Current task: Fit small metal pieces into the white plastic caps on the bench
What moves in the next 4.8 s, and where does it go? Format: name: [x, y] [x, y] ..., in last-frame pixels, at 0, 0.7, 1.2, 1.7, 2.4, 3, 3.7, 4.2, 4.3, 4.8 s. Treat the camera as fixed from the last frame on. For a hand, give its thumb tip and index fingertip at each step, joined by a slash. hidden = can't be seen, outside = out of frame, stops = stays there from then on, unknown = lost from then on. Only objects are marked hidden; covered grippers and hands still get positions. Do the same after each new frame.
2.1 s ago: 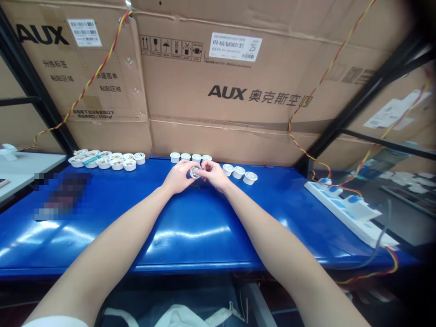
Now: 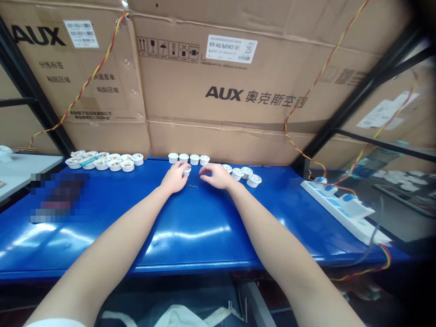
right hand: [202, 178]/[198, 175] [199, 187]/[197, 187] [204, 183]/[202, 184] [197, 177]/[196, 178] [198, 175]/[194, 168] [198, 177]/[193, 177] [195, 177]/[194, 178] [197, 167]/[196, 169] stops

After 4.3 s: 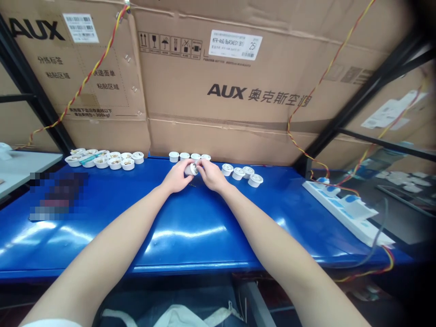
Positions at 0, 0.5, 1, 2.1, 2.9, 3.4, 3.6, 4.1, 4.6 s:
white plastic cap: [193, 168] [190, 167] [192, 168] [201, 164] [215, 166] [223, 167] stops
white plastic cap: [206, 157] [206, 157] [206, 157] hidden [205, 159] [188, 168] [186, 168] [186, 167] [191, 169]
left hand: [193, 175]/[197, 163] [190, 172]/[195, 160] [191, 173]/[195, 161] [195, 172]/[193, 158] [184, 168]/[187, 165] [187, 172]/[192, 168] [187, 171]/[190, 167] [188, 171]/[191, 165] [192, 176]/[194, 166]
right hand: [198, 167]/[196, 168] [198, 167]/[197, 169] [199, 165]/[198, 170] [196, 168]/[198, 159] [206, 168]/[207, 158] [199, 176]/[194, 176] [191, 179]/[187, 179] [191, 181]/[188, 182] [196, 168]/[196, 170]

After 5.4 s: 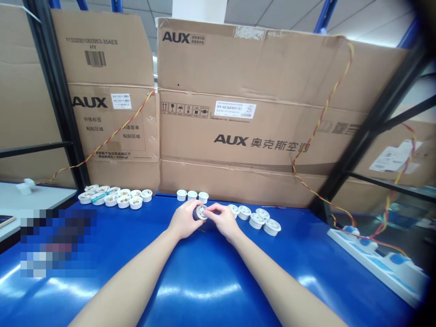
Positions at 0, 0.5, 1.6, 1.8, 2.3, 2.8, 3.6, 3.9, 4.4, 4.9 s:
white plastic cap: [202, 212] [202, 210] [235, 211] stops
white plastic cap: [203, 196] [203, 196] [202, 197] [197, 206] [192, 210] [190, 210] [192, 211] [193, 211] [198, 209] [201, 214]
left hand: [204, 218]/[205, 208] [203, 214]/[205, 205] [190, 214]/[195, 209] [195, 216]/[198, 201] [195, 218]/[198, 209] [195, 218]/[193, 205] [205, 217]/[205, 216] [204, 217]/[202, 208] [198, 214]/[204, 201] [201, 217]/[205, 208]
right hand: [203, 211]/[204, 212] [208, 204]/[208, 203] [203, 207]/[201, 194] [205, 210]/[200, 197] [204, 232]/[201, 230] [209, 226]/[207, 230] [205, 214]/[204, 219] [205, 214]/[206, 217] stops

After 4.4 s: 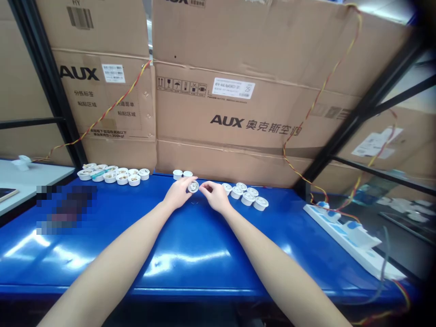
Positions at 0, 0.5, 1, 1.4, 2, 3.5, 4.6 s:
white plastic cap: [193, 186] [195, 190] [198, 189] [207, 189] [222, 187] stops
white plastic cap: [177, 174] [177, 174] [177, 174] [177, 174] [177, 174] hidden [196, 189]
left hand: [192, 191]/[198, 180] [195, 194]/[200, 186] [199, 193]/[201, 183] [191, 192]/[192, 179] [184, 188]/[180, 174] [198, 193]/[201, 191] [197, 195]/[200, 185]
right hand: [200, 188]/[200, 190] [199, 188]/[199, 191] [200, 184]/[202, 184] [203, 190]/[205, 184] [197, 199]/[198, 198] [199, 190]/[198, 194] [201, 188]/[200, 190]

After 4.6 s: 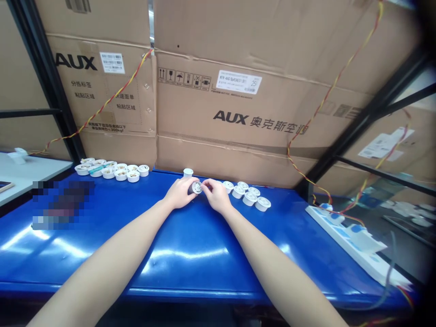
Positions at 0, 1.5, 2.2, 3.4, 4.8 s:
white plastic cap: [196, 187] hidden [214, 186] hidden [212, 187]
white plastic cap: [188, 173] [189, 174] [190, 183] [196, 191] [194, 188]
left hand: [197, 193]/[200, 183] [191, 184]/[192, 174] [192, 188]/[193, 179] [200, 200]/[203, 191] [197, 196]/[198, 186]
right hand: [202, 185]/[201, 188] [203, 194]/[197, 191] [193, 202]/[189, 201] [200, 190]/[199, 192] [211, 185]/[212, 178]

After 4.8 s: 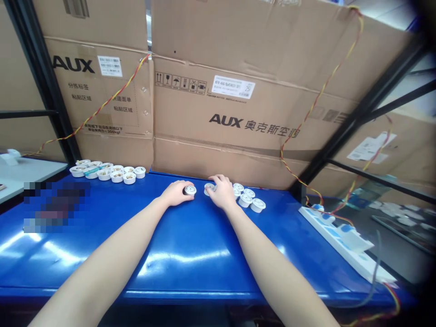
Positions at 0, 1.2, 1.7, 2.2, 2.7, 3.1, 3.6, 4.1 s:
white plastic cap: [208, 189] [198, 191] [202, 188] [200, 190] [201, 190] [200, 188] [197, 178] [197, 178]
white plastic cap: [190, 190] [186, 189] [187, 186] [189, 190] [188, 186] [184, 185] [185, 176] [185, 176]
left hand: [193, 198]/[195, 188] [191, 195]/[191, 184] [188, 193]/[190, 180] [186, 189]/[193, 190] [185, 187]/[193, 188] [186, 191]/[185, 181] [182, 189]/[184, 184] [202, 204]/[209, 197]
right hand: [207, 187]/[208, 180] [195, 197]/[195, 186] [201, 196]/[201, 182] [204, 192]/[195, 187] [207, 193]/[200, 186] [199, 193]/[204, 182] [199, 193]/[198, 184] [213, 189]/[220, 180]

